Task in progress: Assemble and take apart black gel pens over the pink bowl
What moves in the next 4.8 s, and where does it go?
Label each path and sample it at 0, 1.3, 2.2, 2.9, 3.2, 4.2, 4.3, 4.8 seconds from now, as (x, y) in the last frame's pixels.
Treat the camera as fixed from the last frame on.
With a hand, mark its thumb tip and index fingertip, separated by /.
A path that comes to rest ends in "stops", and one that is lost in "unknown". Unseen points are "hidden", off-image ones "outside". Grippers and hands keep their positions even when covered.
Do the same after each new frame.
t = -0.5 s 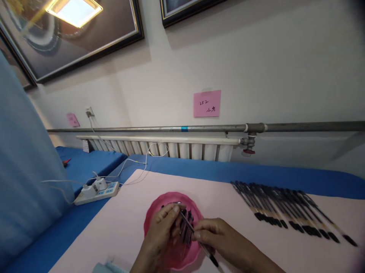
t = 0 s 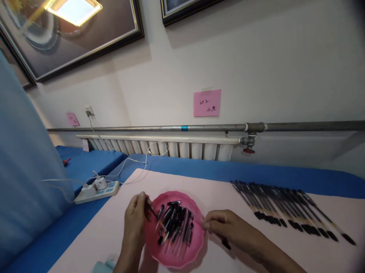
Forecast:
clear-barrelled black gel pen: (209, 230) (206, 208) (206, 210) hidden hidden hidden hidden hidden
clear-barrelled black gel pen: hidden hidden hidden (245, 201) (224, 199) (198, 235) (198, 236) (195, 234)
left hand: (148, 191)/(150, 200) (202, 224)/(196, 230) (185, 213)/(182, 230) (186, 230)/(182, 234) (186, 225)/(185, 228) (180, 203)/(184, 206) (181, 203)/(185, 206) (177, 201)/(177, 203)
right hand: (203, 224)/(207, 233) (202, 207)/(204, 213) (200, 211)/(202, 217) (254, 209)/(242, 206) (234, 207)/(226, 204) (207, 243)/(203, 245) (206, 247)/(203, 246) (195, 231)/(194, 241)

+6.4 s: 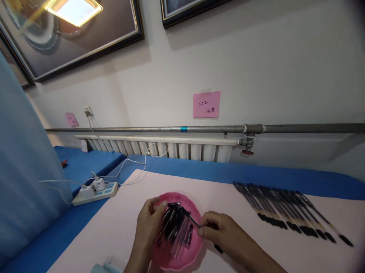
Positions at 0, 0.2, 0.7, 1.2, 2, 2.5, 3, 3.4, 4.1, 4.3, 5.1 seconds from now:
clear-barrelled black gel pen: (201, 229) (198, 235) (201, 232) (203, 223) (205, 209) (205, 214) (207, 213) (207, 212) (204, 214) (203, 213) hidden
left hand: (169, 200)/(164, 203) (183, 208)/(182, 210) (157, 195)/(155, 210) (170, 203)/(167, 205) (194, 227)/(189, 228) (197, 218)/(199, 235) (203, 227)/(196, 235) (198, 221)/(200, 247) (191, 218)/(192, 232) (201, 232)/(190, 235) (175, 223)/(176, 229)
right hand: (202, 232)/(202, 235) (198, 236)/(199, 240) (206, 237)/(204, 241) (205, 228)/(207, 235) (203, 212)/(205, 216) (203, 209)/(206, 214) (203, 211)/(205, 215) (206, 211)/(208, 213) (201, 214)/(202, 216) (199, 213)/(201, 217) (236, 205)/(230, 205)

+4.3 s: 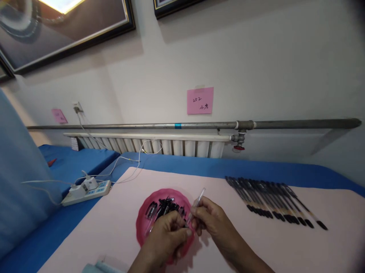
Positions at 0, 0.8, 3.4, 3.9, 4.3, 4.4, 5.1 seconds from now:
clear-barrelled black gel pen: hidden (239, 195) (210, 260) (212, 259) (215, 257) stops
left hand: (193, 226)/(183, 229) (169, 218)/(169, 224) (191, 215)/(195, 222) (188, 213)/(193, 217) (189, 213)/(194, 218) (189, 213)/(194, 218) (186, 210)/(190, 216)
right hand: (191, 208)/(193, 211) (226, 198)/(221, 198) outside unknown

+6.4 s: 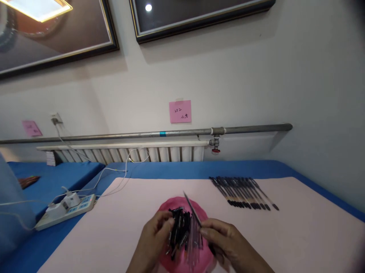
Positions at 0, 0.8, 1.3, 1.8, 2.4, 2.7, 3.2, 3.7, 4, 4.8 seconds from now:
clear-barrelled black gel pen: (201, 224) (207, 224) (207, 224) (211, 227) (207, 230) (191, 257) (204, 246) (187, 260) (187, 260) hidden
black pen refill: (193, 209) (212, 216) (212, 216) (216, 220) (208, 217) (187, 246) (147, 225) hidden hidden hidden
left hand: (176, 219)/(176, 217) (206, 244)/(193, 250) (207, 243)/(197, 251) (201, 237)/(202, 264) (181, 223)/(181, 227) (181, 218)/(186, 229) (142, 201)/(143, 212) (164, 212)/(165, 215) (170, 222)/(171, 228) (182, 243)/(179, 244)
right hand: (199, 227)/(200, 235) (201, 225)/(205, 233) (202, 229)/(205, 237) (207, 234)/(205, 234) (208, 239)/(208, 241) outside (204, 254)/(202, 252) (229, 208)/(222, 203) (229, 206)/(223, 203) (232, 206)/(226, 206)

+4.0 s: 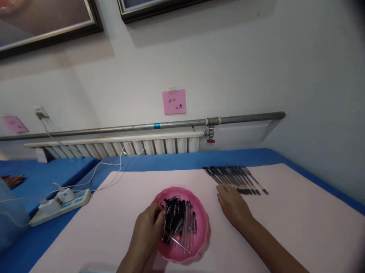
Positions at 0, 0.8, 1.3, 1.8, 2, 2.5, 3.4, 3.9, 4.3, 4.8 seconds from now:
clear-barrelled black gel pen: hidden (218, 186) (209, 189) (179, 229) (193, 235) (188, 229) (183, 227) (185, 224) (188, 228) (191, 224)
clear and black pen cap: hidden (207, 176) (199, 177) (161, 205) (150, 204) hidden hidden hidden hidden hidden
left hand: (165, 211)/(166, 216) (177, 229)/(174, 230) (178, 214)/(179, 214) (161, 197)/(160, 209) (153, 196)/(150, 212) (168, 203)/(174, 204) (163, 199)/(168, 200) (164, 198)/(168, 199) (159, 196)/(162, 199) (170, 203)/(174, 201)
right hand: (221, 193)/(216, 190) (224, 192)/(219, 193) (217, 193)/(211, 194) (189, 241)/(189, 244) (202, 241)/(203, 245) (195, 238)/(197, 243) (183, 219)/(184, 232) (184, 223)/(187, 231) (187, 228)/(191, 231) (188, 220)/(191, 228)

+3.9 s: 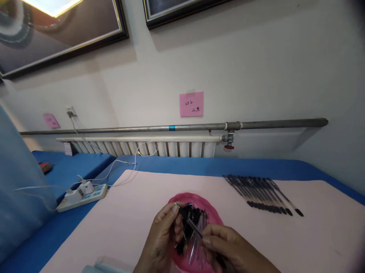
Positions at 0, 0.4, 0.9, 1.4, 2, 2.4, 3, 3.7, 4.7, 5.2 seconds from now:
clear-barrelled black gel pen: (202, 237) (205, 242) (209, 238) (214, 224) (211, 224) (203, 244) (211, 228) (216, 218) (219, 217) hidden
left hand: (180, 205)/(184, 206) (175, 202)/(177, 205) (186, 211)/(189, 208) (174, 204)/(174, 209) (188, 222)/(193, 221) (173, 201)/(179, 205) (186, 212)/(186, 213) (210, 231)/(207, 249) (197, 225)/(194, 241) (192, 227)/(193, 231)
right hand: (202, 236)/(205, 245) (204, 242)/(209, 246) (205, 232)/(209, 242) (211, 224)/(216, 236) (210, 225)/(212, 236) (208, 250)/(211, 261) (210, 229)/(212, 235) (213, 221)/(214, 227) (216, 226)/(220, 229) (239, 204)/(238, 208)

